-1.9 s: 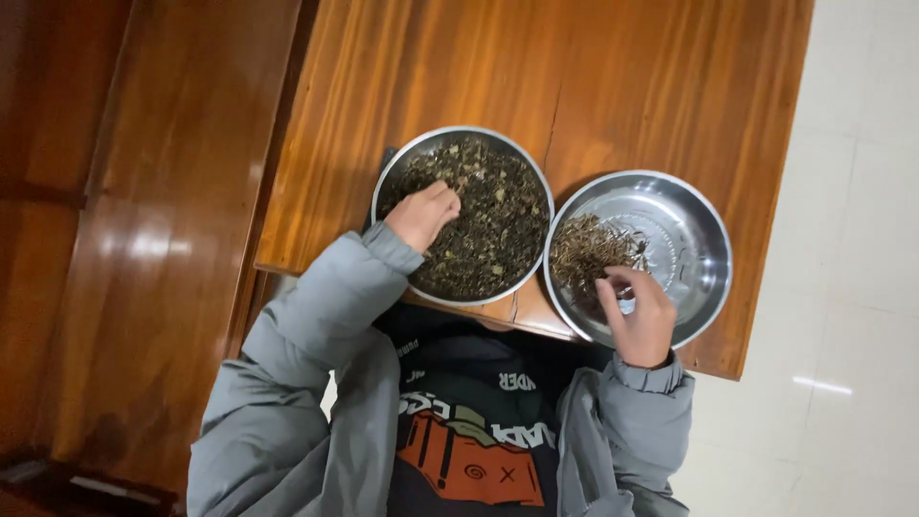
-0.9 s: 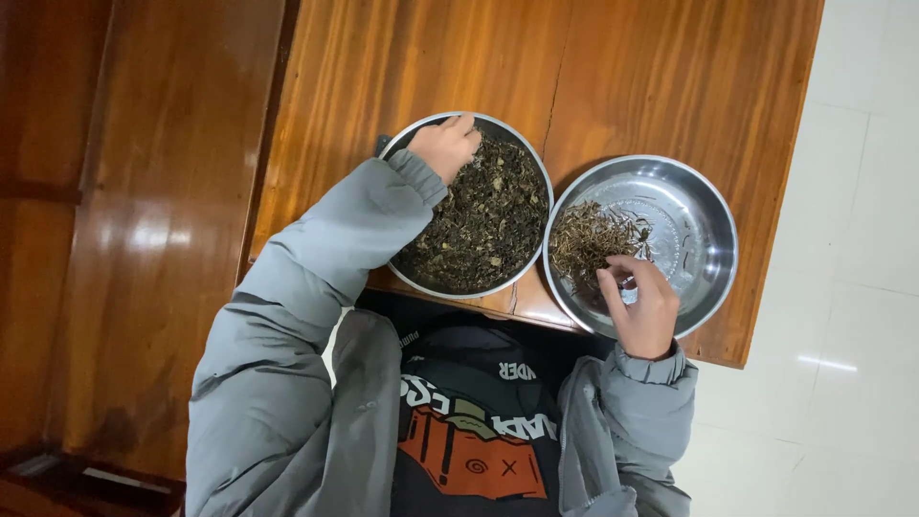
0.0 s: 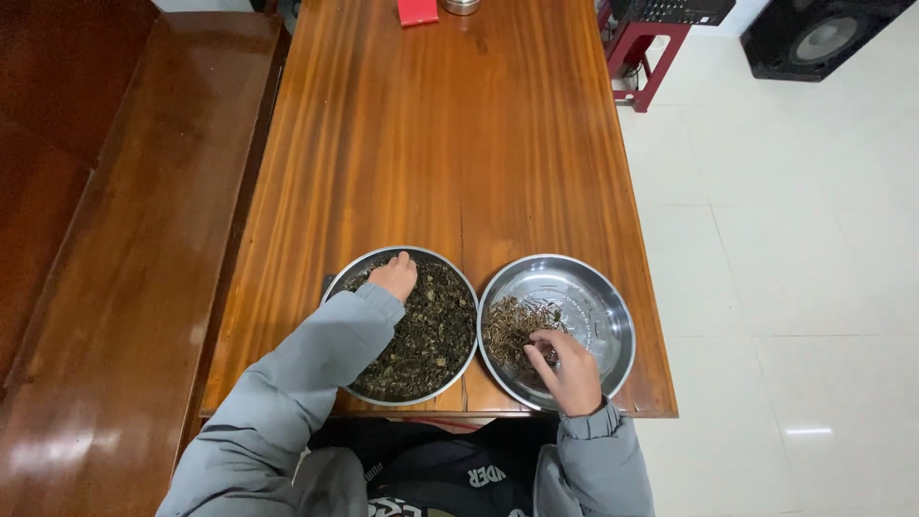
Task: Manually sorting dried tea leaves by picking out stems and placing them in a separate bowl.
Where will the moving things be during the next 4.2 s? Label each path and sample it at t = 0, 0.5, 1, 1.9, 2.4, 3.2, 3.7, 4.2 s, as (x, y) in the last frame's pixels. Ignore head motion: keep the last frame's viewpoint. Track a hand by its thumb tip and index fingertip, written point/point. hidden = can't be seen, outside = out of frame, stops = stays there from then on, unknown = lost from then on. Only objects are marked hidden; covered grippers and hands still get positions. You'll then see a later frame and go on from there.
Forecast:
left hand: (399, 277)/(405, 274) (404, 286)/(404, 281) (390, 296)/(387, 285) (394, 330)/(389, 322) (393, 326)/(388, 326) (493, 362)/(498, 360) (415, 308)/(407, 299) (410, 308)/(409, 298)
right hand: (528, 346)/(532, 337) (526, 347)/(529, 337) (525, 349)/(528, 340) (513, 345)/(517, 336) (510, 350)/(513, 340) (496, 361)/(495, 358) (523, 348)/(527, 343) (518, 351)/(522, 345)

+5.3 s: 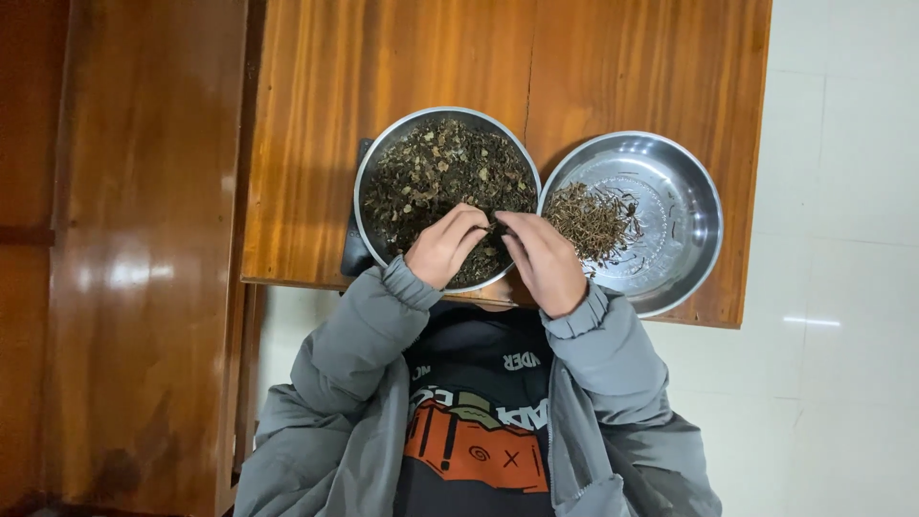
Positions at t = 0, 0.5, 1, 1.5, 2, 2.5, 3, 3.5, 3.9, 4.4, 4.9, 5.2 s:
left hand: (482, 228)/(489, 224) (473, 241)/(479, 238) (459, 222)/(457, 216) (482, 242)/(479, 236) (481, 236)/(475, 230) (479, 231)/(471, 227) (508, 229)/(503, 239) (529, 245)/(523, 259) (484, 250)/(470, 248) (494, 267)/(485, 257) (490, 263)/(482, 255) (486, 251)/(489, 247)
right hand: (504, 235)/(498, 214) (488, 239)/(479, 235) (502, 241)/(497, 231) (529, 252)/(532, 239) (535, 256)/(540, 242) (541, 261)/(545, 245) (531, 261)/(533, 246) (530, 255)/(531, 255) (603, 235)/(608, 233) (586, 238)/(592, 231) stops

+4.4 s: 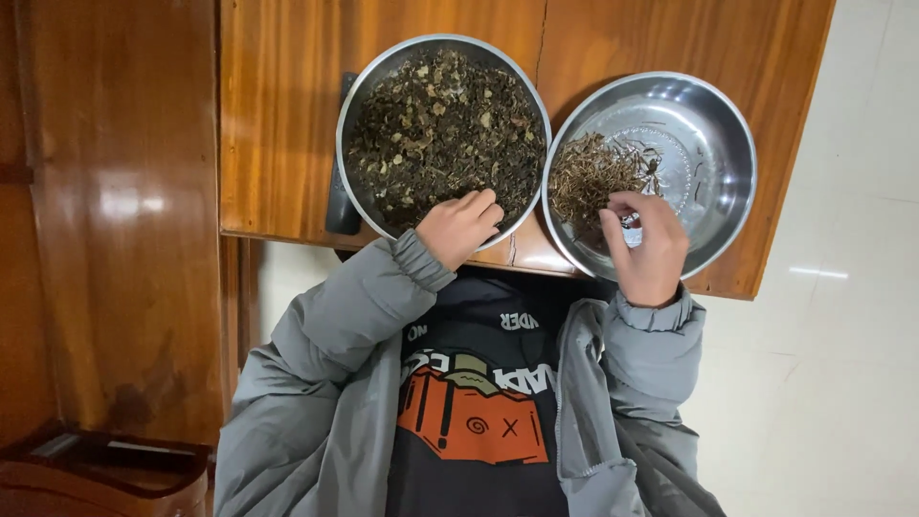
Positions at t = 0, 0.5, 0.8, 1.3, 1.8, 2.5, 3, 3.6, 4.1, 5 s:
left hand: (500, 228)/(490, 218) (495, 223)/(487, 214) (492, 210)/(495, 205) (483, 201)/(498, 196) (497, 194)/(497, 200) (485, 195)/(500, 186) (538, 222)/(546, 221) (537, 233)/(543, 213) (467, 186)/(457, 172) (461, 175)/(453, 169)
right hand: (606, 206)/(613, 198) (601, 206)/(607, 197) (599, 212)/(609, 201) (603, 214)/(611, 200) (600, 217)/(607, 203) (586, 220)/(592, 207) (556, 227)/(555, 216) (574, 229)/(578, 227) (615, 212)/(622, 212) (589, 217)/(596, 212)

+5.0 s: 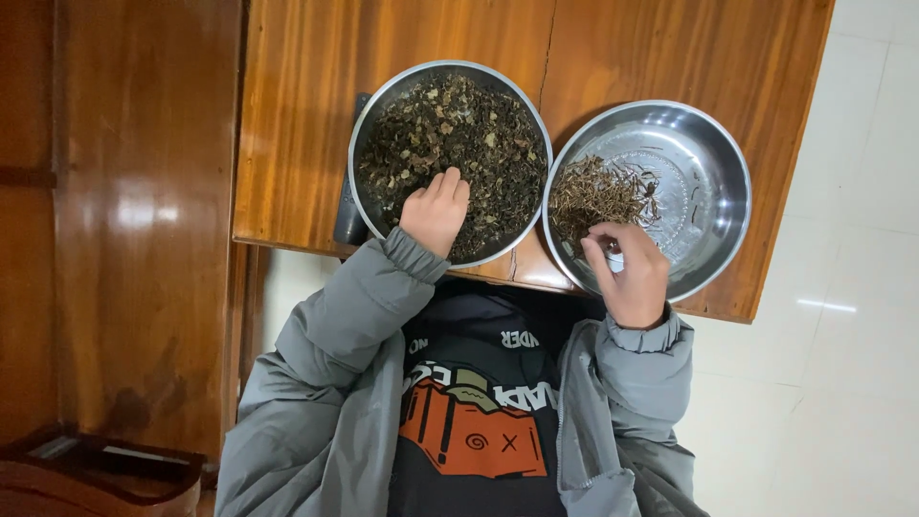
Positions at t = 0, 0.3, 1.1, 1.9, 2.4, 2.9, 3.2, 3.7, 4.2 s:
small dried tea stem: hidden hidden (523, 224) (539, 235) (544, 237) (579, 224) hidden hidden hidden
left hand: (466, 193)/(459, 187) (471, 188)/(461, 184) (521, 222)/(509, 224) (532, 228)/(535, 227) (537, 232)/(534, 233) (520, 226)/(508, 217) (496, 220)/(489, 206) (480, 199)/(462, 201) (499, 208)/(490, 206)
right hand: (587, 234)/(593, 230) (572, 236)/(578, 231) (529, 229)/(528, 224) (542, 238)/(543, 238) (544, 243)/(546, 244) (575, 227)/(577, 225) (616, 219)/(618, 215) (608, 224)/(618, 221) (605, 223)/(612, 220)

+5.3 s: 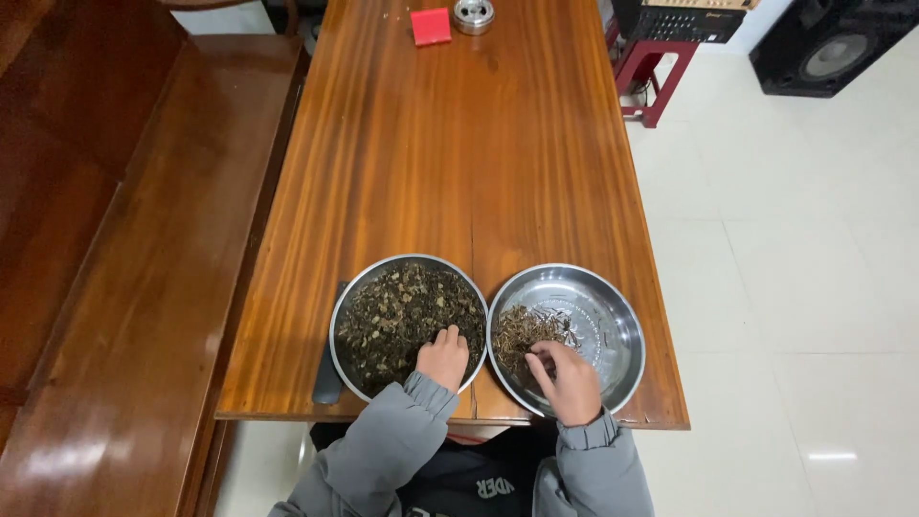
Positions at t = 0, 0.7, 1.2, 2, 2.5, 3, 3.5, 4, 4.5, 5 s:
small dried tea stem: hidden hidden hidden (463, 351) (498, 362) (504, 366) (509, 374) (518, 371) (549, 357) hidden
left hand: (450, 354)/(455, 349) (448, 353)/(452, 347) (428, 360)/(445, 340) (461, 350)/(459, 349) (499, 363)/(495, 362) (501, 363)/(503, 364) (509, 375)/(510, 373) (516, 371)/(513, 371) (538, 391)/(542, 365) (469, 357)/(467, 364)
right hand: (530, 355)/(533, 350) (526, 359)/(531, 354) (522, 358)/(526, 352) (509, 363)/(510, 355) (502, 363)/(491, 359) (509, 364)/(492, 369) (510, 370)/(505, 379) (521, 368)/(519, 366) (555, 353)/(557, 351) (551, 355)/(556, 361)

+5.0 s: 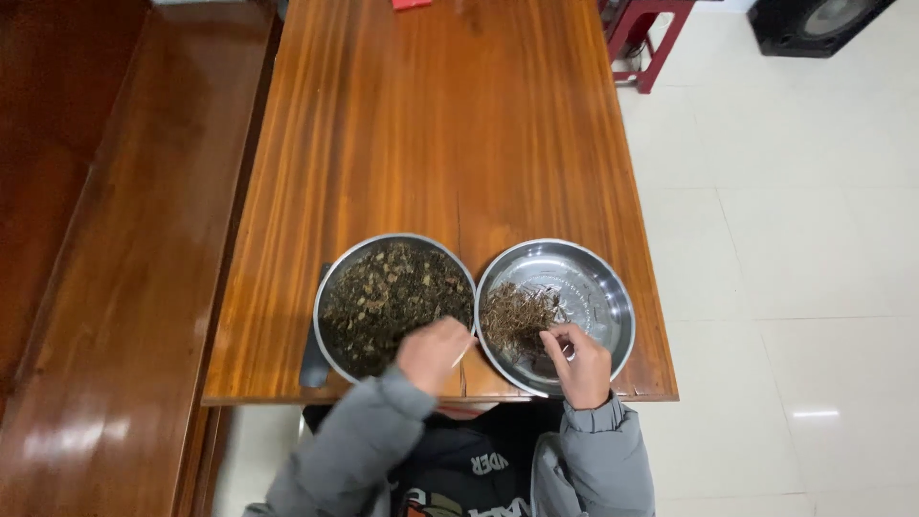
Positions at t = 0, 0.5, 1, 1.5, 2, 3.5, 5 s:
left hand: (460, 336)/(459, 343) (400, 357)/(375, 322) (418, 334)/(414, 324) (436, 341)/(443, 327) (439, 336)/(446, 331) (429, 334)/(442, 321) (466, 345)/(479, 342)
right hand: (543, 332)/(548, 338) (535, 327)/(528, 326) (525, 326)/(525, 325) (525, 329)/(525, 326) (521, 332)/(522, 326) (516, 338)/(517, 329) (479, 343)/(475, 343)

